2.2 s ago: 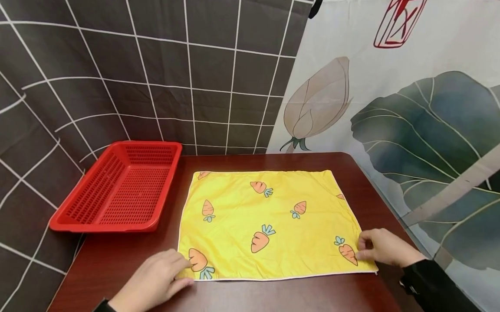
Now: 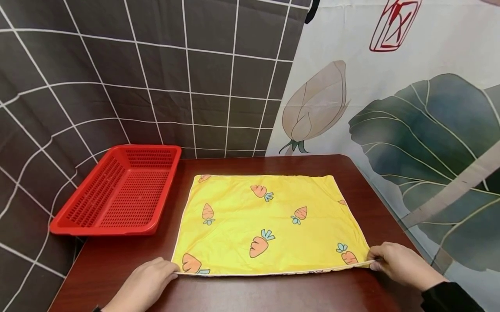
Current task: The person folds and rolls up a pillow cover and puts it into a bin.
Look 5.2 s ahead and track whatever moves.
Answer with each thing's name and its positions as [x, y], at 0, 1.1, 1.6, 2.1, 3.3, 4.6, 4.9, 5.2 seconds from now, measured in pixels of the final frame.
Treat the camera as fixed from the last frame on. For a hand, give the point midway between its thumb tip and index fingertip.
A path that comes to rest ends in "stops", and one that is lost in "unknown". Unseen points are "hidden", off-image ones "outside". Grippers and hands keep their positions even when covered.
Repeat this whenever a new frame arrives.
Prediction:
yellow carrot-print pillow cover: [269, 224] [265, 229] [267, 215] [264, 203] stops
left hand: [180, 279] [165, 277] [167, 207] [177, 176] [198, 181] [194, 244] unknown
right hand: [375, 269] [379, 264] [370, 209] [349, 176] [338, 179] [325, 220] [326, 221] [331, 229]

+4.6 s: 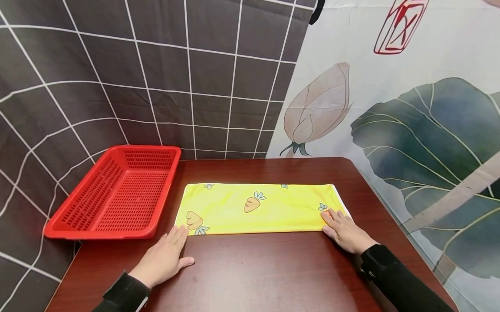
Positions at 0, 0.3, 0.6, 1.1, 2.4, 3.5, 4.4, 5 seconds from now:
yellow carrot-print pillow cover: [263, 208] [263, 208] [263, 208] [264, 208] [273, 204] [273, 204] [280, 215] [288, 223]
right hand: [327, 224] [328, 225] [333, 233] [336, 231] [338, 196] [261, 253] [290, 264] [291, 276]

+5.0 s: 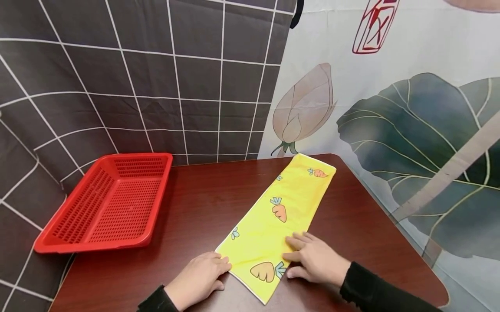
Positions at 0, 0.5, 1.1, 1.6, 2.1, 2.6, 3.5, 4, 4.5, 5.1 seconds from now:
left hand: [229, 281] [227, 274] [230, 272] [231, 262] [227, 256] [228, 250] [231, 248] [229, 247] [231, 254] [230, 256]
right hand: [286, 271] [267, 308] [273, 293] [267, 295] [269, 298] [272, 299] [279, 298] [275, 291] [273, 295] [271, 285]

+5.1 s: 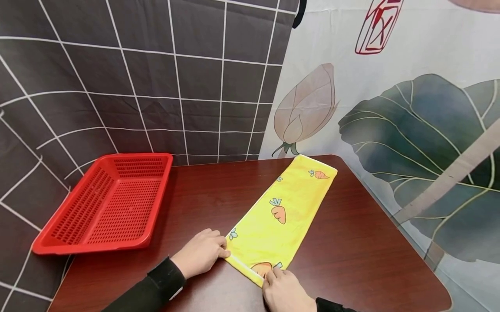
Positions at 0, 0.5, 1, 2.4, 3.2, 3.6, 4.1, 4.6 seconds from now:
left hand: [230, 258] [231, 258] [228, 253] [235, 242] [234, 251] [234, 251] [234, 247] [237, 247]
right hand: [272, 288] [273, 283] [272, 280] [277, 283] [276, 281] [275, 288] [278, 284] [279, 280]

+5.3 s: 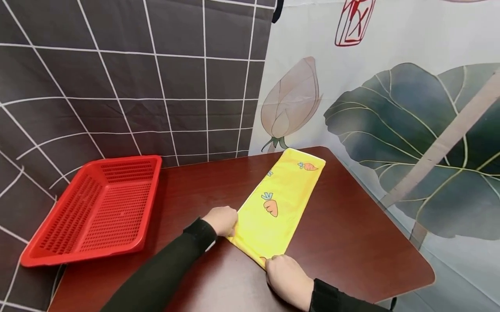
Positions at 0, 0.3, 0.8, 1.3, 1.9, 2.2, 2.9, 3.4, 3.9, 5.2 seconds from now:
left hand: [233, 232] [233, 229] [233, 229] [233, 230] [234, 242] [235, 241] [235, 239] [236, 238] [232, 237] [239, 226]
right hand: [271, 272] [270, 273] [276, 273] [279, 267] [270, 265] [269, 269] [273, 267] [276, 267] [282, 258] [280, 254]

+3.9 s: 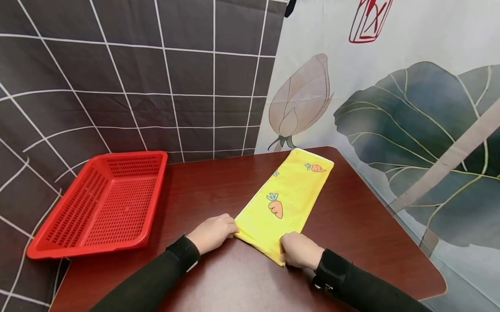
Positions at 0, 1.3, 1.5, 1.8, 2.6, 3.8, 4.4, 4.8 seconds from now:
yellow carrot-print pillow cover: [283, 203] [284, 202] [284, 202] [283, 201] [276, 205] [275, 210] [272, 213] [271, 216]
left hand: [237, 236] [244, 226] [245, 226] [243, 233] [233, 242] [232, 245] [230, 246] [235, 243]
right hand: [288, 260] [286, 257] [281, 260] [279, 264] [278, 267] [280, 265] [281, 270] [281, 276]

